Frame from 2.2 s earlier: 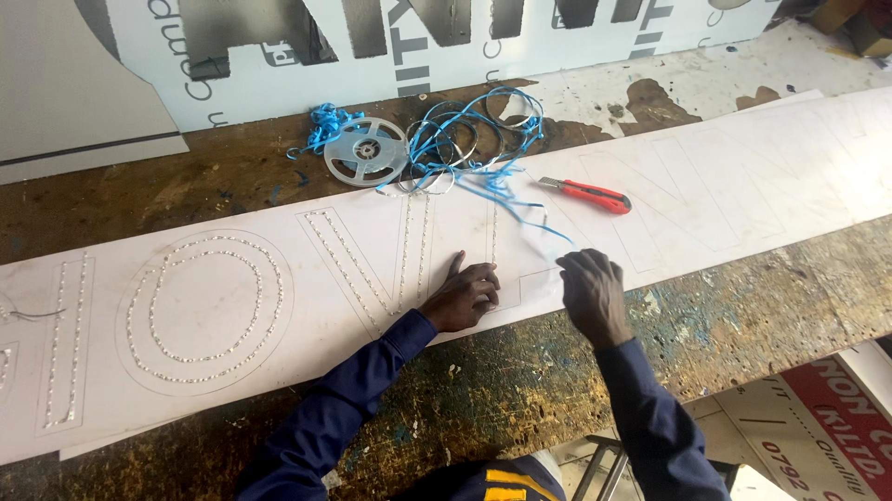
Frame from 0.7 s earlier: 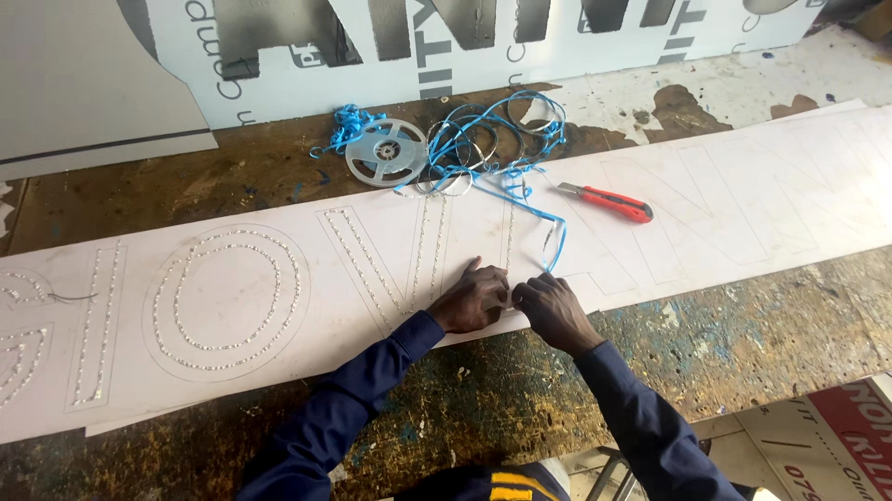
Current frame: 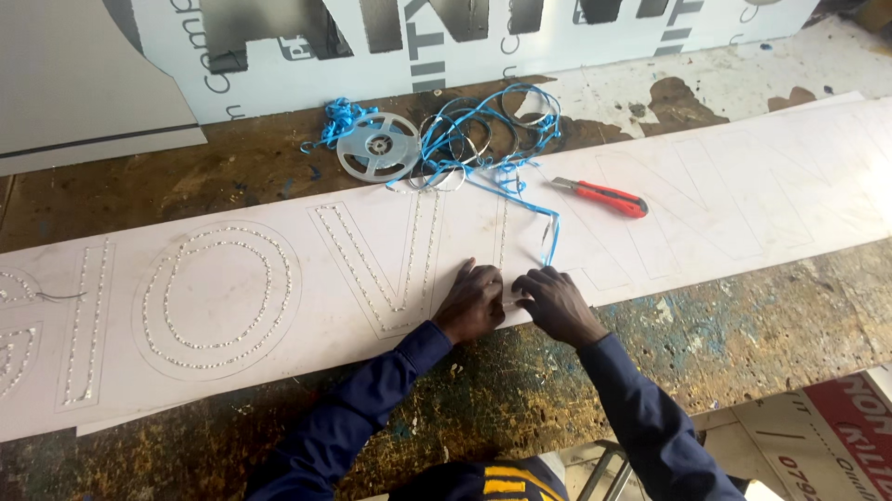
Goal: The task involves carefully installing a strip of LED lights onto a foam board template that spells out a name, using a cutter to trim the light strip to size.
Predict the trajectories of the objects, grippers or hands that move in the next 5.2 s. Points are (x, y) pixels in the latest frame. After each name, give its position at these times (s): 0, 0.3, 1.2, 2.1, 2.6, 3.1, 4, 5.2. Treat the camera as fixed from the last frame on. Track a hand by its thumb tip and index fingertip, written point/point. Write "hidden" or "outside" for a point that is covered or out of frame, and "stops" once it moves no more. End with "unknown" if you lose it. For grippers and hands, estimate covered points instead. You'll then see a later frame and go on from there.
left hand: (500, 308)/(494, 305) (499, 307)/(493, 307) (491, 307)/(490, 310) (509, 291)/(508, 292) (512, 296)/(516, 296) (511, 296)/(515, 298) (515, 299)/(520, 295) (516, 302)/(516, 302)
right hand: (518, 300)/(516, 294) (525, 301)/(526, 296) (526, 296)/(529, 293) (528, 299)/(528, 292) (535, 291)/(535, 291) (528, 292)/(531, 289) (522, 285)/(521, 282) (517, 283)/(522, 278)

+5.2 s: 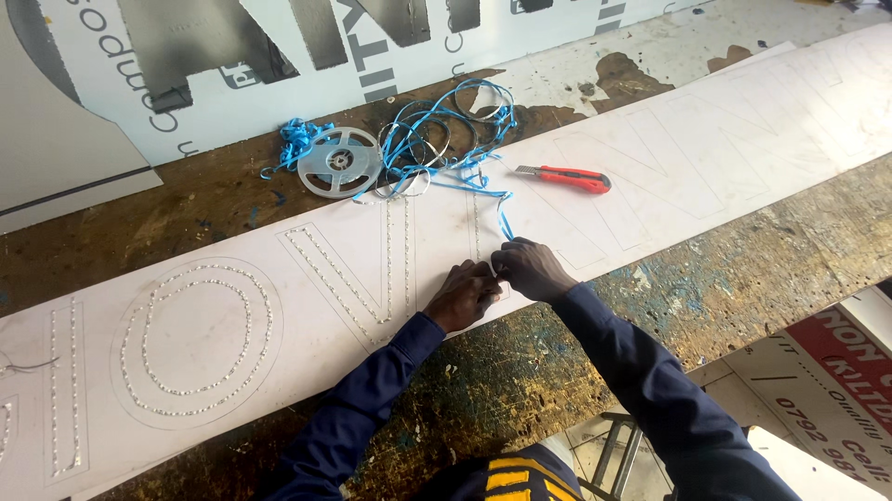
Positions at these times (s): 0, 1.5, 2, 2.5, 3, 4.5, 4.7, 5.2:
left hand: (499, 296)/(499, 296) (494, 300)/(502, 295) (496, 296)/(500, 292) (496, 299)/(499, 297) (490, 297)/(504, 295) (489, 304)/(499, 299) (494, 309)/(504, 300) (506, 263)/(497, 257)
right hand: (498, 277)/(502, 271) (502, 266)/(499, 262) (516, 270)/(503, 265) (510, 267)/(506, 264) (507, 269)/(502, 263) (500, 264)/(500, 253) (499, 268)/(499, 253) (507, 234)/(500, 231)

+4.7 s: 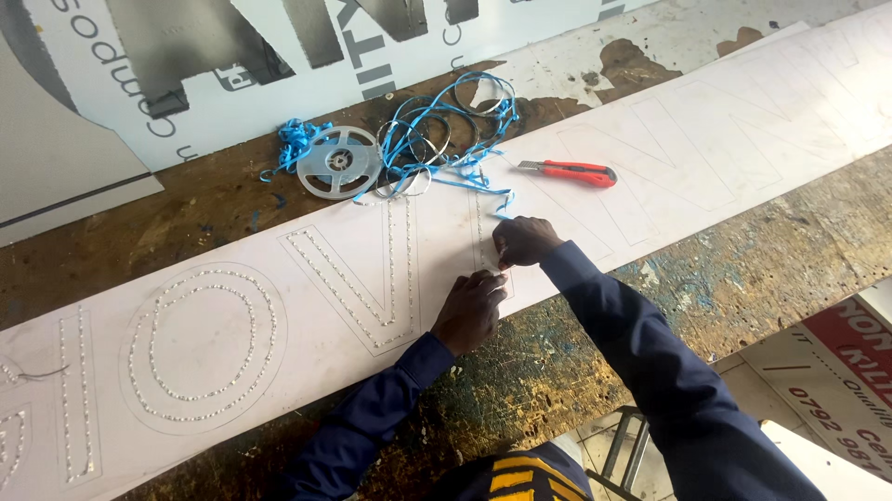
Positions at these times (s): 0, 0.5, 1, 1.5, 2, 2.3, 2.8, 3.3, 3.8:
left hand: (496, 307)/(507, 298) (508, 260)/(499, 254) (509, 259)/(501, 257) (498, 260)/(496, 236) (503, 259)/(499, 241) (501, 261)/(502, 257) (499, 262)/(504, 261) (500, 263)/(505, 264) (492, 267)/(498, 266)
right hand: (501, 265)/(500, 249) (508, 230)/(501, 228) (547, 206)/(541, 203) (516, 249)/(492, 231) (511, 246)/(503, 243) (518, 249)/(510, 248) (527, 247)/(518, 244) stops

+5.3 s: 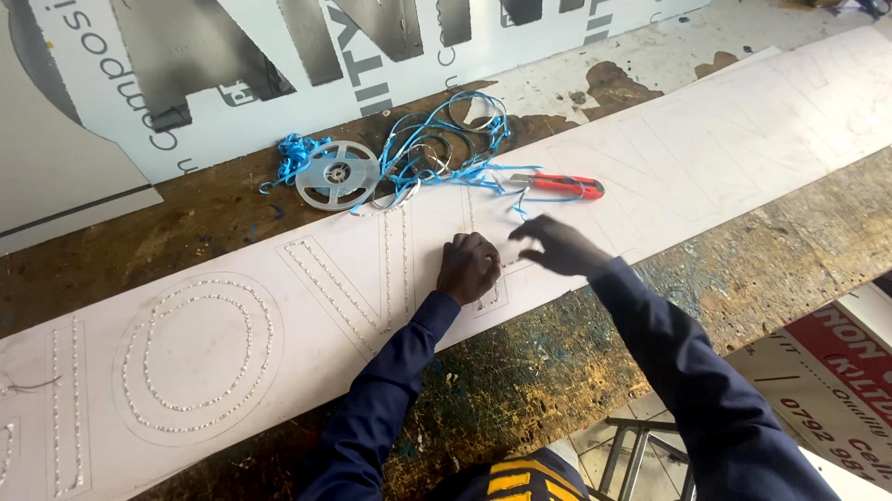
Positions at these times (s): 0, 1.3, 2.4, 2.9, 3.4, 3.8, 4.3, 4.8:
left hand: (496, 267)/(495, 266) (496, 266)/(495, 265) (511, 270)/(524, 263) (519, 267)/(530, 260) (527, 272)/(541, 253) (523, 249)/(526, 243) (524, 245)/(525, 246) (531, 248)/(525, 246)
right hand: (518, 251)/(511, 237) (535, 249)/(546, 245) (529, 253)/(545, 247) (536, 245)/(547, 242) (549, 244)/(555, 240) stops

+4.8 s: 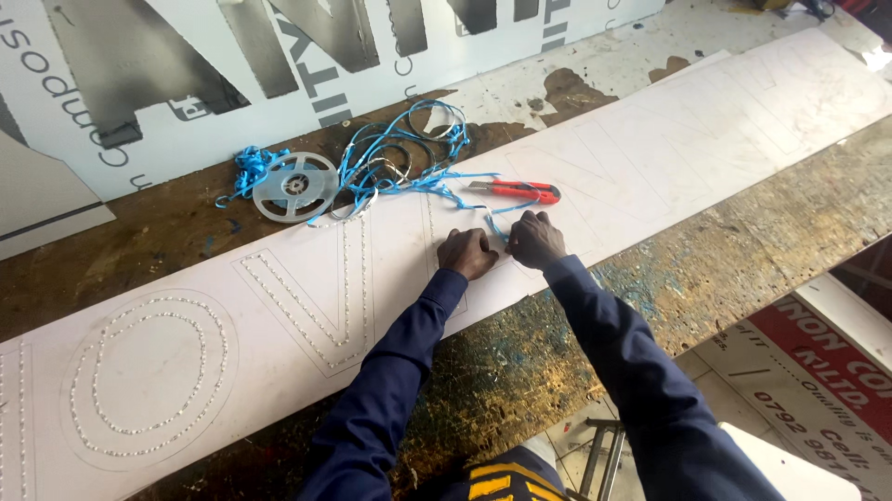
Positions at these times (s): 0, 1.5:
LED strip with blue backing: (433, 184) (462, 188)
left hand: (493, 254)/(488, 252) (516, 245)/(509, 241)

